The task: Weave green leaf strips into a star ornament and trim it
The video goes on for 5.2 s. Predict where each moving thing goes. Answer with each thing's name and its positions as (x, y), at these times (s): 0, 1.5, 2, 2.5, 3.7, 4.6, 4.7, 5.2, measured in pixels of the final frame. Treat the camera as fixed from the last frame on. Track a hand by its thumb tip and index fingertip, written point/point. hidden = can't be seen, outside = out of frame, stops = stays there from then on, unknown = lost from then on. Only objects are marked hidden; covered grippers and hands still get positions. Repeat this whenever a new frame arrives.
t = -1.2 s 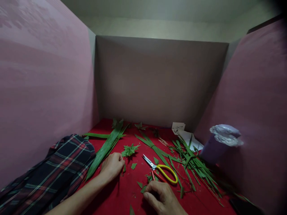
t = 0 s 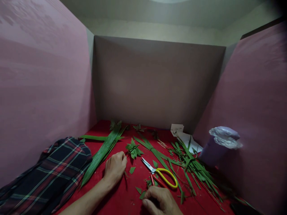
long broad green leaf: (102, 152) (102, 152) (102, 152) (102, 152) (109, 138) (108, 147) (109, 147) (109, 144)
left hand: (125, 156)/(124, 162) (126, 155)/(125, 161) (126, 157)/(124, 163) (127, 155)/(125, 162) (104, 138)/(105, 141) (104, 143)/(106, 141) stops

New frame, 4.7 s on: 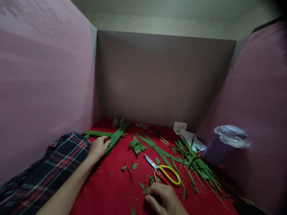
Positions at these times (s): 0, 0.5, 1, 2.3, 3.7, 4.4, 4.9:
long broad green leaf: (112, 143) (112, 140) (106, 147) stops
left hand: (109, 140)/(109, 138) (107, 140)/(108, 137) (130, 152)/(127, 154) (129, 152)/(128, 158) stops

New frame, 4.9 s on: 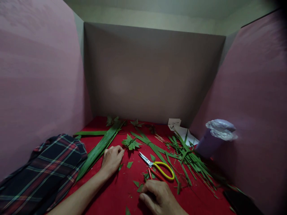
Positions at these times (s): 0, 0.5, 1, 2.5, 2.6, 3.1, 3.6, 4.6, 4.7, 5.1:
woven green leaf star ornament: (131, 143) (131, 143) (129, 142) (131, 144) (131, 144) (131, 144) (129, 141) (130, 134) stops
left hand: (123, 149)/(123, 156) (123, 149)/(122, 155) (123, 149)/(123, 155) (124, 151)/(123, 156) (124, 150)/(123, 156) (123, 149)/(122, 156) (124, 149)/(121, 155) (122, 145)/(121, 148) stops
right hand: (144, 195)/(142, 200) (144, 195)/(142, 200) (144, 195)/(142, 200) (144, 195)/(142, 199) (144, 194)/(142, 199) (143, 194)/(142, 199) (140, 191)/(140, 195) (154, 167)/(154, 171) (156, 168)/(156, 172) (162, 177)/(161, 177)

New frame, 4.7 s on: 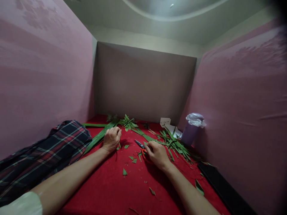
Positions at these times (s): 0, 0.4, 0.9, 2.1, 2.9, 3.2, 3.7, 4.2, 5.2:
woven green leaf star ornament: (128, 123) (128, 122) (128, 122) (130, 125) (131, 138) (129, 138) (125, 135) (125, 135) (120, 127)
scissors with yellow and red handles: (143, 149) (146, 150) (145, 150) (145, 135) (144, 141) (143, 142) (142, 144) (146, 145) (141, 159)
left hand: (121, 130)/(120, 133) (120, 129)/(120, 132) (119, 130)/(119, 132) (124, 135)/(122, 140) (130, 138)/(129, 135) (131, 139)/(127, 136) (128, 135)/(124, 133) (127, 135)/(128, 135) (122, 128)/(117, 126)
right hand: (147, 146)/(147, 149) (152, 154)/(151, 154) (151, 155)/(148, 151) (139, 126)/(143, 130) (136, 134)/(142, 132) (135, 133)/(141, 133) (132, 138)/(140, 136) (135, 139)/(140, 137) (134, 159)/(139, 160)

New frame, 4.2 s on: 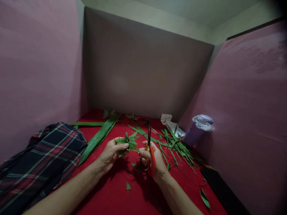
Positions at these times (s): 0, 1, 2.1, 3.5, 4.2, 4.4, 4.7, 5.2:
woven green leaf star ornament: (127, 143) (120, 134) (123, 136) stops
scissors with yellow and red handles: (150, 152) (145, 169) stops
left hand: (130, 144)/(130, 141) (124, 137)/(117, 131) (125, 139)/(119, 133) stops
right hand: (139, 149)/(144, 144) (139, 172)/(144, 172) (138, 172)/(144, 176) (139, 172)/(143, 177) stops

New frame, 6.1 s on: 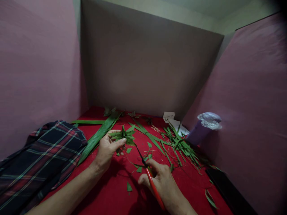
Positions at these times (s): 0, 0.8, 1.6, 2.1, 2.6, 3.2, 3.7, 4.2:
right hand: (140, 177)/(144, 175) (139, 176)/(148, 179) (142, 176)/(147, 180) (142, 173)/(148, 179) (143, 175)/(147, 175) (141, 178)/(146, 180) (141, 178)/(146, 181) (143, 178)/(144, 182)

